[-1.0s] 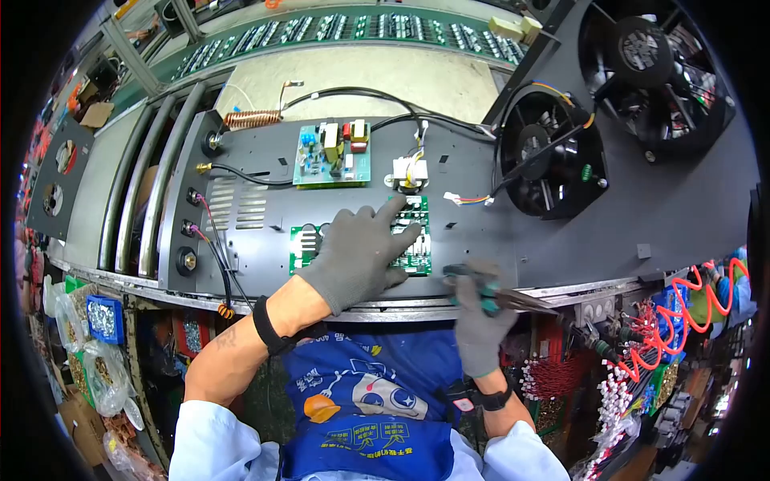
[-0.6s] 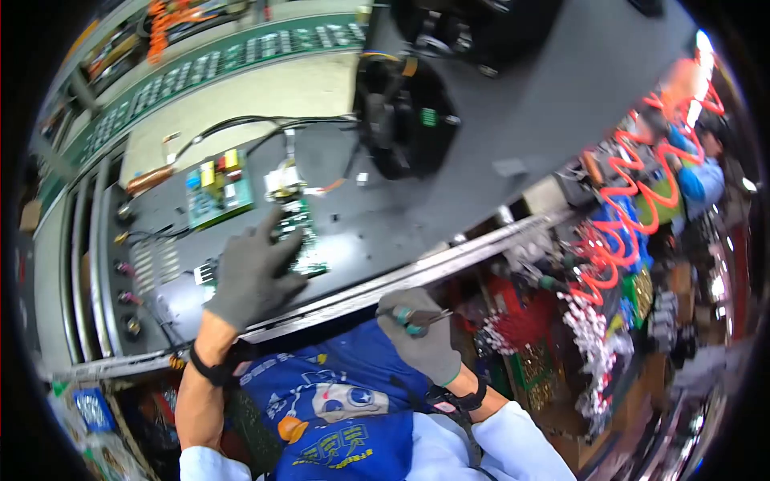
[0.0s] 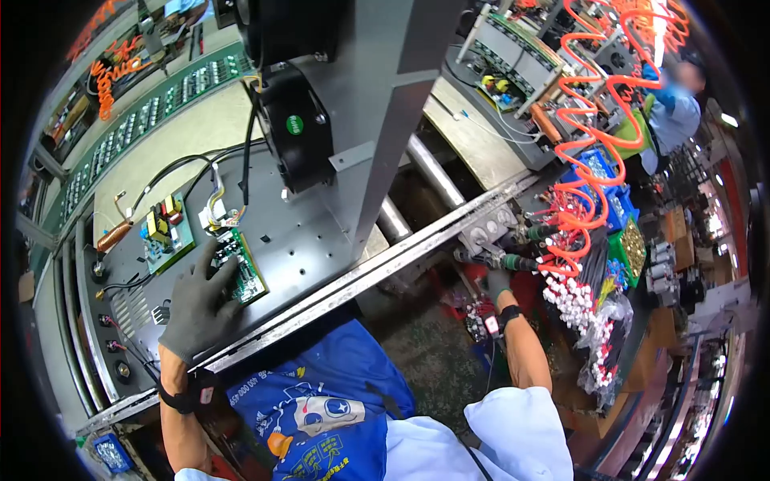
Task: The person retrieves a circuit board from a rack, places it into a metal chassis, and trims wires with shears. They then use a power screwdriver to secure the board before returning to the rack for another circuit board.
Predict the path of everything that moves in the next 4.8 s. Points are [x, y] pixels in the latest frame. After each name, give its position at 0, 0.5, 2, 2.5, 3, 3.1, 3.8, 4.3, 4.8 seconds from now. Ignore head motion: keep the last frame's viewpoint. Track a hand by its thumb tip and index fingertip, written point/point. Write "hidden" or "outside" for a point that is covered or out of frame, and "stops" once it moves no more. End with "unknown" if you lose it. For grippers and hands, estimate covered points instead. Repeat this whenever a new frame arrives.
pneumatic power screwdriver: hidden [166, 37] [166, 37] [166, 37] [166, 37] [166, 37] [166, 37] [166, 37] [118, 44]
left hand: [232, 307]/[235, 263] [239, 306]/[225, 264] [185, 373]/[168, 367] [190, 368]/[172, 362] [191, 367]/[175, 362] [192, 367]/[175, 361] [191, 369]/[177, 362] [194, 379]/[178, 363] [186, 374]/[177, 363]
right hand: [484, 271]/[485, 271] [482, 258]/[488, 259] [263, 302]/[262, 291] [262, 302]/[258, 296] [261, 305]/[256, 295] [262, 305]/[256, 295] [98, 147]/[112, 147] [143, 54]/[159, 43] unknown

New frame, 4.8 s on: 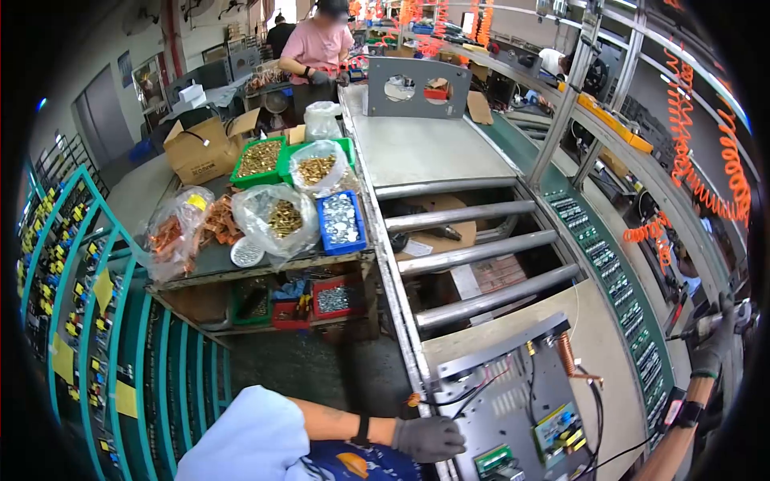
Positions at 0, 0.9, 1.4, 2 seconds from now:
pneumatic power screwdriver: [706, 327] outside outside outside
small round dish of screws: [247, 251] [250, 248] [243, 256] outside
left hand: [450, 455]/[462, 450] [263, 261]/[235, 242] [257, 269]/[245, 258] outside
right hand: [725, 303]/[722, 298] outside outside outside

